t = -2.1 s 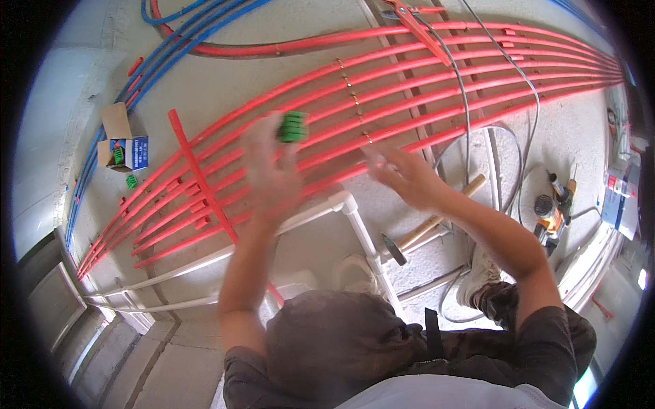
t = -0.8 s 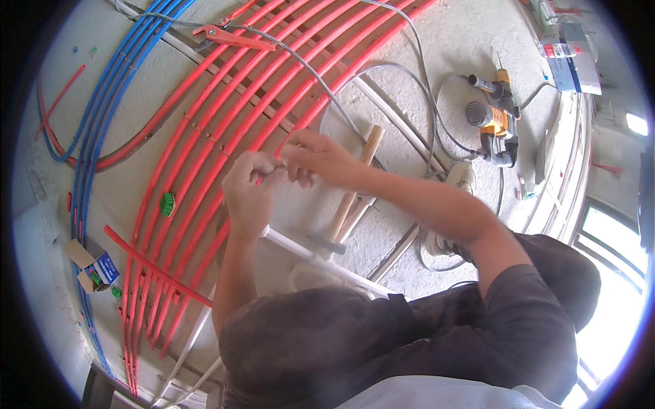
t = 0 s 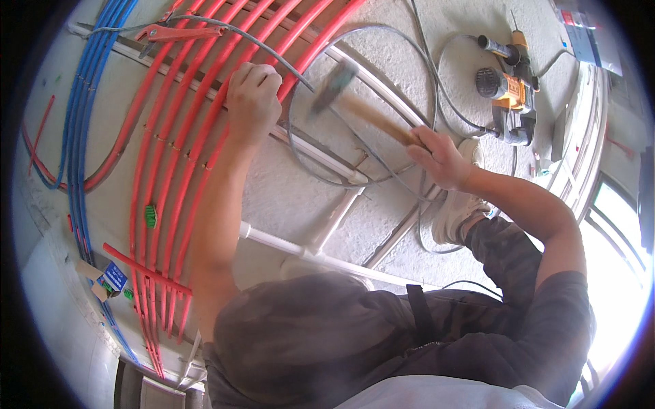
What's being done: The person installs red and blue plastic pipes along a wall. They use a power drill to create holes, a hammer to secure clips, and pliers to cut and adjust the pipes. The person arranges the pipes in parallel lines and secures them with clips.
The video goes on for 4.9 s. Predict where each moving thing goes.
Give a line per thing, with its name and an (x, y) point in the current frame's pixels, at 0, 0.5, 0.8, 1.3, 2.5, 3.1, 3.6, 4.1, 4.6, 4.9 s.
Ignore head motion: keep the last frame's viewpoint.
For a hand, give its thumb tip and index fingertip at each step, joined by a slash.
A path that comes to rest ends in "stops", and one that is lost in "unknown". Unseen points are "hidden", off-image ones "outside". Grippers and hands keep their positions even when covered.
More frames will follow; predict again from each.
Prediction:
wooden-handled hammer: (377, 121) (336, 98) (336, 93) (372, 80) (342, 89) (356, 169) (354, 162) (350, 172) (356, 165) (351, 170)
small blue and white cardboard box: (106, 279) (106, 279) (106, 279) (106, 279) (106, 279) (106, 279) (109, 270) (115, 256) (115, 246) (116, 257)
long red pipe: (205, 179) (205, 179) (205, 179) (228, 208) (225, 217) (203, 250) stops
left hand: (272, 81)/(278, 79) (271, 80)/(255, 50) (271, 82)/(255, 51) (291, 110)/(280, 97) (291, 128)/(283, 113) (136, 234)/(132, 236) (120, 261)/(121, 261) (115, 261)/(114, 262) (112, 252)/(113, 248) (109, 266)/(109, 266)
right hand: (409, 152)/(411, 144) (373, 132)/(369, 108) (369, 130)/(362, 107) (379, 132)/(384, 116) (367, 124)/(367, 111) (390, 166)/(381, 154) (392, 150)/(385, 138) (390, 159)/(386, 149) (388, 152)/(387, 144) (384, 158)/(381, 149)

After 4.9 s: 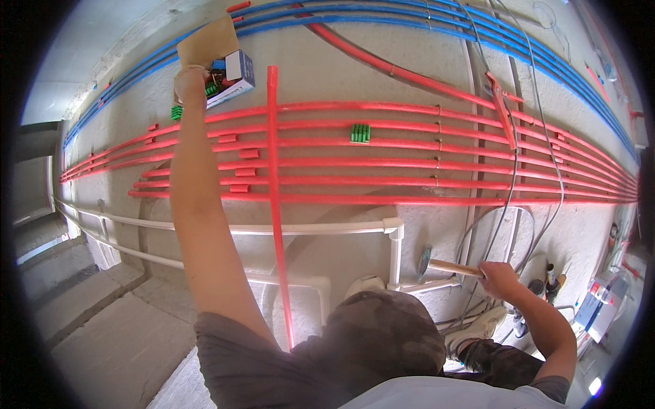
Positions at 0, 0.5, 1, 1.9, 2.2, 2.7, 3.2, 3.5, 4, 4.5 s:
wooden-handled hammer: (455, 268) (459, 270) (471, 278) (549, 269) (540, 255) (534, 251) (540, 241) (544, 232) (542, 234) (546, 230)
small blue and white cardboard box: (221, 78) (235, 75) (207, 72) stops
small metal pipe clip: hidden hidden hidden (540, 235) (546, 203) stops
left hand: (205, 72)/(204, 71) (219, 66)/(215, 69) (272, 51)/(265, 56) (541, 227)/(542, 227) (539, 201)/(541, 198) (536, 204)/(542, 190) (536, 206)/(544, 188) (538, 206)/(546, 182) stops
right hand: (480, 279)/(484, 274) (485, 281)/(487, 278) (497, 299)/(498, 293) (536, 289)/(534, 290) (532, 280)/(530, 281) (529, 275)/(526, 275) (535, 267)/(536, 261) (539, 259)/(541, 251) (536, 262)/(536, 255) (540, 259)/(543, 250)

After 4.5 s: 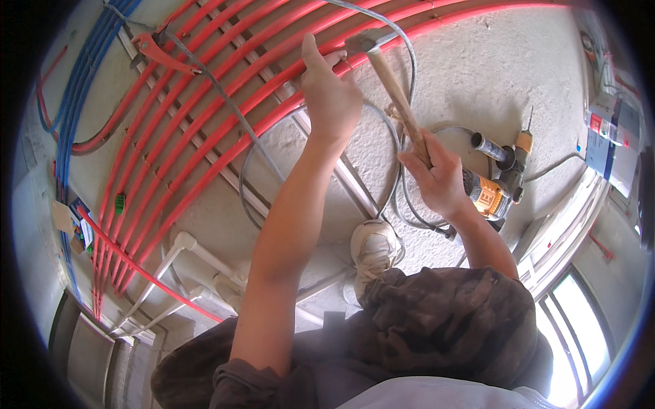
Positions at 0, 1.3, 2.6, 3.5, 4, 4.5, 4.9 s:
wooden-handled hammer: (397, 97) (378, 86) (393, 201) stops
red pipe cutter: (164, 57) (164, 57) (397, 140) (337, 108) (373, 134) (355, 120) (352, 114)
left hand: (348, 71)/(309, 38) (349, 68)/(303, 32) (404, 205)/(388, 165) (275, 120)/(276, 108) (283, 115)/(275, 107) stops
right hand: (403, 156)/(411, 132) (396, 140)/(404, 120) (404, 173)/(365, 135) (345, 143)/(349, 113) (359, 169)/(369, 162) (344, 154)/(350, 148) (332, 139)/(346, 144)

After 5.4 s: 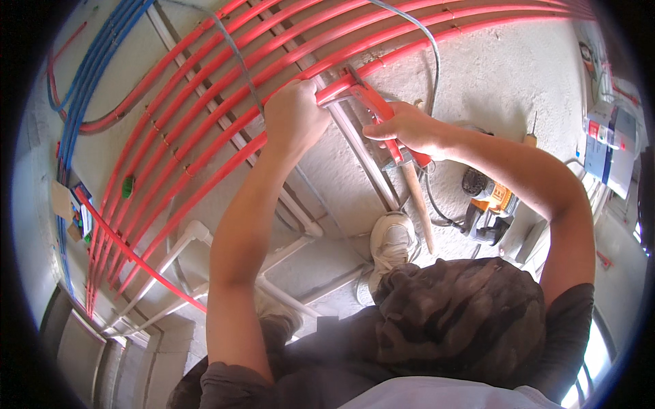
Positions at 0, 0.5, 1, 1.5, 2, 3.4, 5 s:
red pipe cutter: (381, 110) (381, 113) (375, 114) (337, 204) (330, 206) stops
long red pipe: (210, 182) (211, 183) (186, 189) (190, 174) (186, 191) (165, 196) (149, 113)
left hand: (313, 104)/(310, 100) (313, 106)/(311, 100) (295, 90)/(291, 82) (315, 71)/(305, 60) (127, 184)/(121, 171) (151, 229)/(148, 225) (129, 205)/(112, 201)
right hand: (363, 130)/(371, 133) (360, 131)/(380, 137) (356, 134)/(362, 139) (362, 235)/(345, 212) (308, 90)/(293, 76) (273, 176)/(243, 166) (581, 25)/(577, 10)

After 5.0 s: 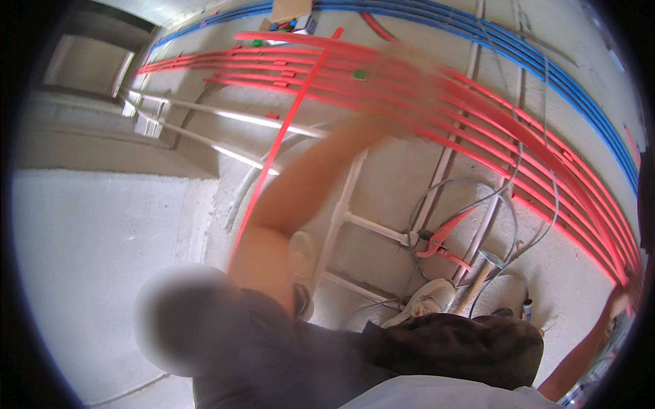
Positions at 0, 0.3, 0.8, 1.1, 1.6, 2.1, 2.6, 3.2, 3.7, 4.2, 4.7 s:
wooden-handled hammer: (477, 284) (477, 284) (477, 284) (477, 284) (477, 284) (477, 284) (475, 288) (505, 278) (504, 226) (503, 217) (504, 186)
long red pipe: (461, 92) (395, 86) (360, 107) (385, 122) (372, 117) (406, 127) stops
small metal pipe clip: hidden hidden hidden hidden hidden (520, 245) (522, 241) (484, 170) (468, 168) stops
left hand: (444, 98)/(444, 84) (370, 85)/(372, 77) (326, 87)/(328, 82) (273, 77)/(279, 68) (355, 104)/(358, 95) (451, 156)/(457, 154) (515, 257)/(516, 256) (491, 175)/(493, 167) (465, 171)/(463, 167) (464, 172)/(466, 167) (474, 170)/(470, 170)
right hand: (624, 282)/(629, 271) (530, 192)/(538, 175) (465, 180)/(465, 163) (501, 210)/(504, 203) (494, 244)/(497, 242) (490, 272)/(498, 268) (469, 285)/(484, 281) (494, 283)/(499, 270) (489, 243)/(487, 243) (490, 240)/(497, 227) (492, 215)/(503, 195)

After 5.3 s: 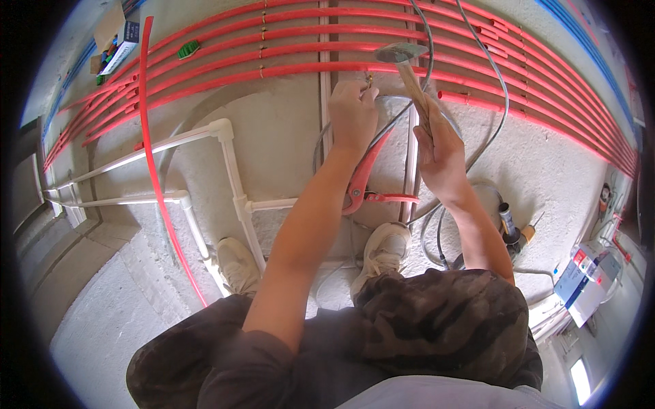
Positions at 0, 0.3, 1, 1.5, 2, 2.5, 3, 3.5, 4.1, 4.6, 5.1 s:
wooden-handled hammer: (416, 94) (410, 95) (407, 102) (406, 104) (409, 101) (336, 239) (340, 247) stops
short red pipe: (152, 166) (152, 166) (152, 166) (152, 166) (152, 166) (152, 166) (169, 183) (127, 251) (151, 270) (184, 264) (211, 254)
left hand: (371, 88)/(366, 87) (371, 89)/(367, 88) (373, 87)/(369, 90) (376, 88)/(371, 90) (373, 89)/(368, 93) (148, 268)/(146, 260) (190, 257)/(188, 252) (167, 319)/(166, 317) (217, 364)/(217, 360) (232, 343)/(233, 342) (230, 336)/(231, 335)
right hand: (416, 130)/(425, 95) (412, 131)/(421, 95) (408, 132)/(417, 97) (410, 132)/(415, 101) (414, 131)/(415, 100) (349, 250)/(329, 245) (209, 119)/(184, 113) unknown

